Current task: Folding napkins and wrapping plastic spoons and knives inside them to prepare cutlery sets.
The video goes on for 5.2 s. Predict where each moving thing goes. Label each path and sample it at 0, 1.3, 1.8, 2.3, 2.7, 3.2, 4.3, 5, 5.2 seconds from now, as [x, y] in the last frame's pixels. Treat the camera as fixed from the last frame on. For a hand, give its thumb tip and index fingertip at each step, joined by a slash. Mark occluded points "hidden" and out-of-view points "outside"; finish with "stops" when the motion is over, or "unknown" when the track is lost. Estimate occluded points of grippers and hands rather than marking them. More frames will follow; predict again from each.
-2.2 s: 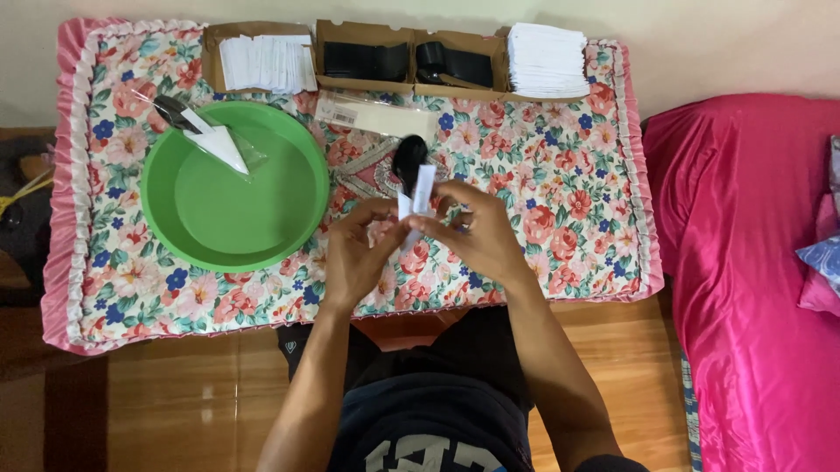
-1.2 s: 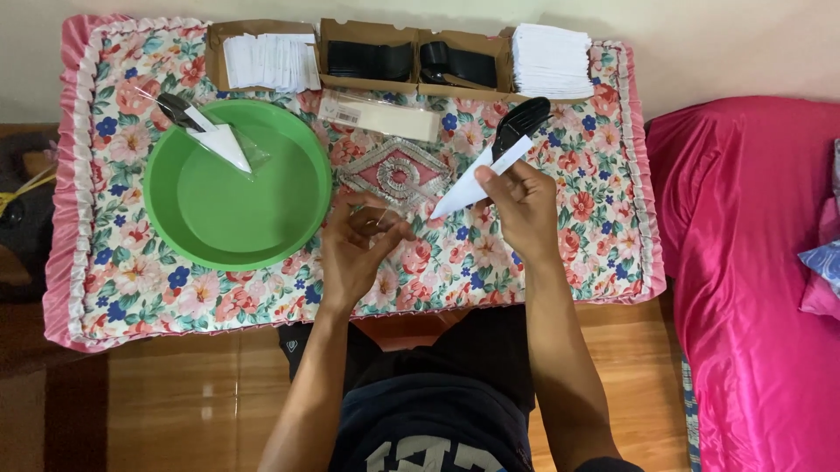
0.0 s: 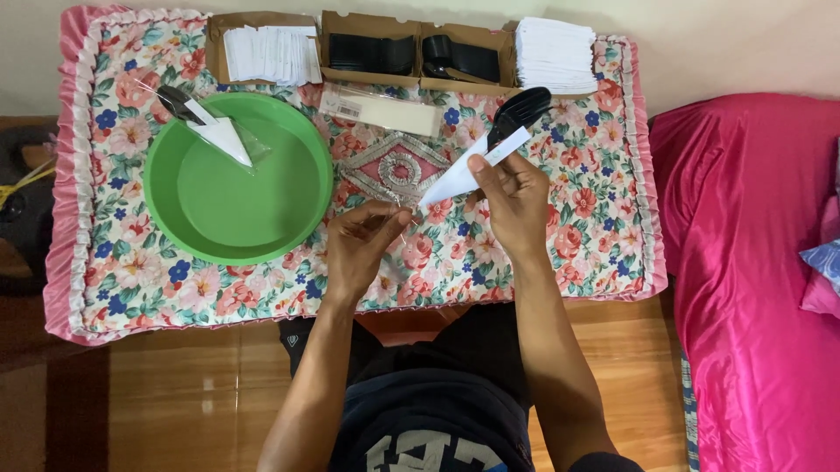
black cutlery wrapped in a white napkin: [487, 151] [438, 169] [422, 193] [425, 201] [418, 218] [419, 229] [410, 210] [398, 197] [396, 197]
clear plastic sleeve: [399, 241] [402, 246] [405, 254] [407, 256] [410, 251] [413, 245] [409, 214] [398, 192] [396, 191]
left hand: [408, 215]/[404, 213] [422, 218]/[418, 214] [422, 222]/[419, 231] [422, 228]/[417, 242] [419, 221]/[418, 228] [425, 205]/[423, 213] [405, 165]/[403, 163] [384, 147]/[382, 156] [381, 144]/[378, 155]
right hand: [474, 164]/[470, 156] [430, 190]/[430, 187] [448, 179]/[439, 170] [452, 140]/[440, 124] [439, 164]/[432, 150] [437, 176]/[430, 165] [413, 230]/[401, 197] [395, 239]/[391, 223] [395, 243]/[389, 224]

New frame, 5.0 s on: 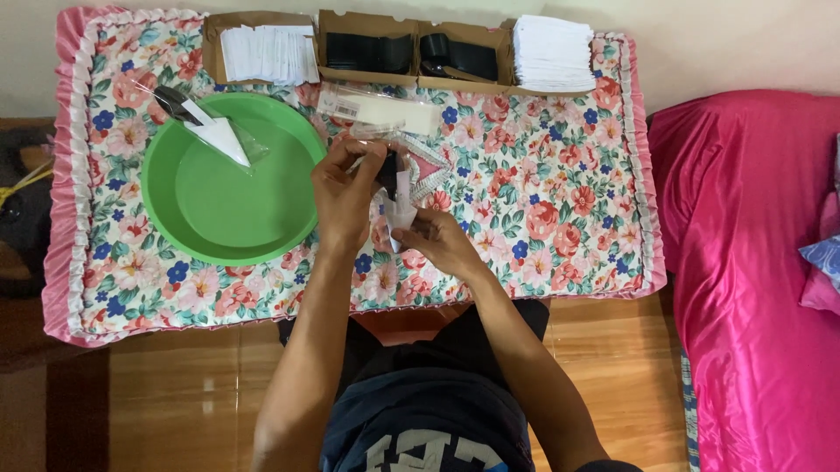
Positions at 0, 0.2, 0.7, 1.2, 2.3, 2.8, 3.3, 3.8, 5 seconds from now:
black cutlery wrapped in a white napkin: [395, 197] [394, 197] [392, 195] [340, 171] [193, 150] [195, 143] stops
clear plastic sleeve: [395, 191] [394, 190] [391, 189] [336, 163] [190, 148] [192, 141] stops
left hand: [381, 147]/[379, 155] [377, 144]/[375, 155] [371, 139]/[371, 138] [357, 209]/[353, 196] [215, 160]/[200, 162] [212, 175]/[172, 170] [397, 213]/[392, 198] [419, 217]/[418, 214] [416, 218]/[418, 215]
right hand: [393, 238]/[389, 222] [393, 242]/[387, 223] [396, 237]/[389, 218] [354, 222]/[349, 213] [364, 201]/[358, 187] [366, 200]/[359, 191] [397, 178]/[393, 172] [554, 99]/[556, 87] [538, 95]/[534, 94]

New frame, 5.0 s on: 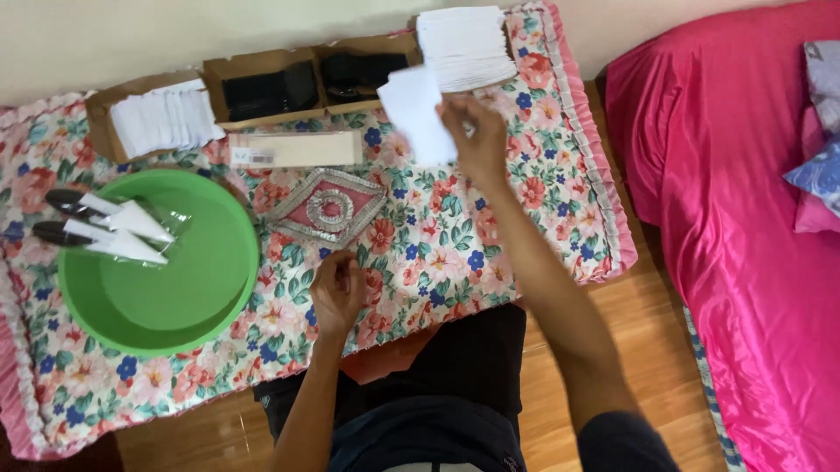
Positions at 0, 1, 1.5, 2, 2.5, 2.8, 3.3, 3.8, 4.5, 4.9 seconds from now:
white paper napkin: [417, 115] [337, 256] [323, 257] [363, 260] [373, 244] [363, 237] [365, 241] [366, 265] [364, 267] [365, 273]
left hand: [351, 262]/[353, 256] [306, 243]/[313, 254] [341, 244]/[329, 253] [329, 239]/[314, 241] [348, 255]/[342, 247] [335, 241]/[328, 235] [328, 243]/[325, 234] [316, 255]/[330, 254] [330, 247]/[315, 229] [326, 243]/[327, 241]
right hand: [440, 109]/[438, 109] [387, 251]/[381, 255] [342, 287]/[349, 251] [395, 227]/[391, 229] [407, 220]/[405, 223] [397, 221]/[400, 213] [395, 230]/[394, 226] [404, 226]/[391, 226] [391, 226]/[389, 216] [381, 232]/[383, 225]

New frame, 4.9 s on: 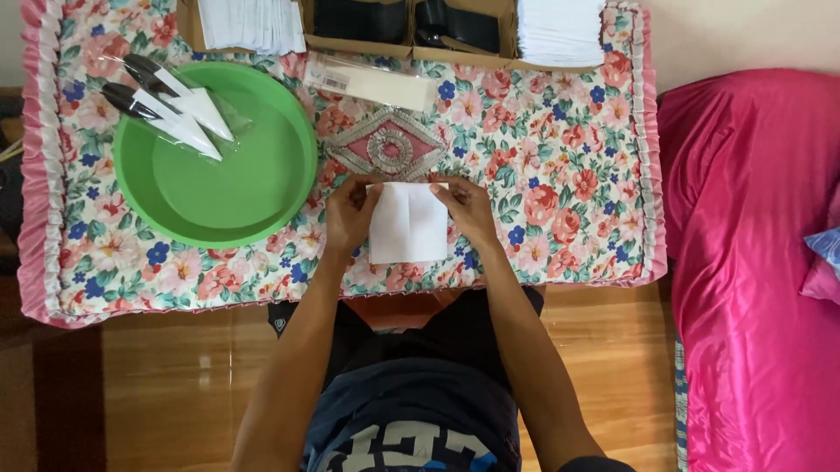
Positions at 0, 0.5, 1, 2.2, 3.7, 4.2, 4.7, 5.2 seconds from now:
white paper napkin: [408, 223] [409, 220] [409, 222] [409, 210] stops
left hand: [380, 183]/[380, 182] [374, 178]/[375, 179] [377, 185]/[377, 184] [380, 179]/[383, 182] [373, 180]/[369, 186] [367, 166]/[367, 171] [368, 170]/[368, 173] [375, 169]/[372, 167]
right hand: [434, 187]/[435, 181] [437, 183]/[438, 178] [442, 181]/[440, 181] [449, 186]/[436, 203] [435, 194]/[430, 194] [435, 192]/[430, 195] [437, 192]/[432, 194] [437, 190]/[434, 201]

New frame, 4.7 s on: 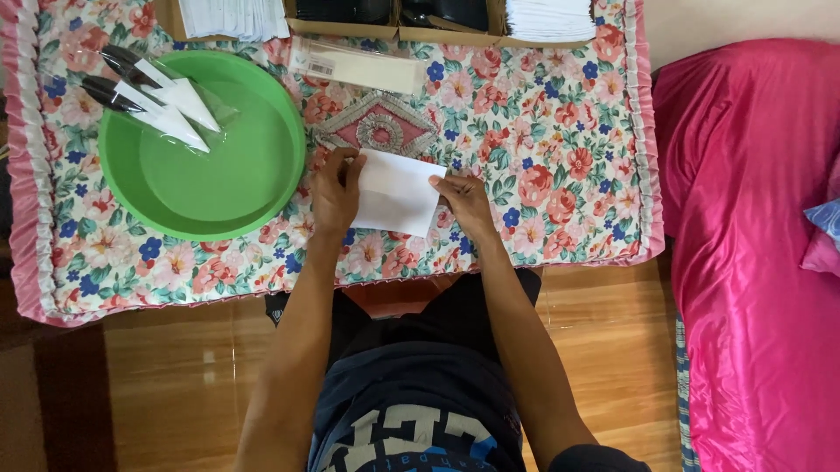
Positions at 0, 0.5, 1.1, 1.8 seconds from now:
left hand: [358, 156]/[358, 158] [364, 154]/[362, 153] [349, 141]/[359, 148] [369, 159]/[361, 176]
right hand: [429, 175]/[424, 178] [429, 173]/[426, 184] [436, 179]/[435, 191] [437, 175]/[436, 187]

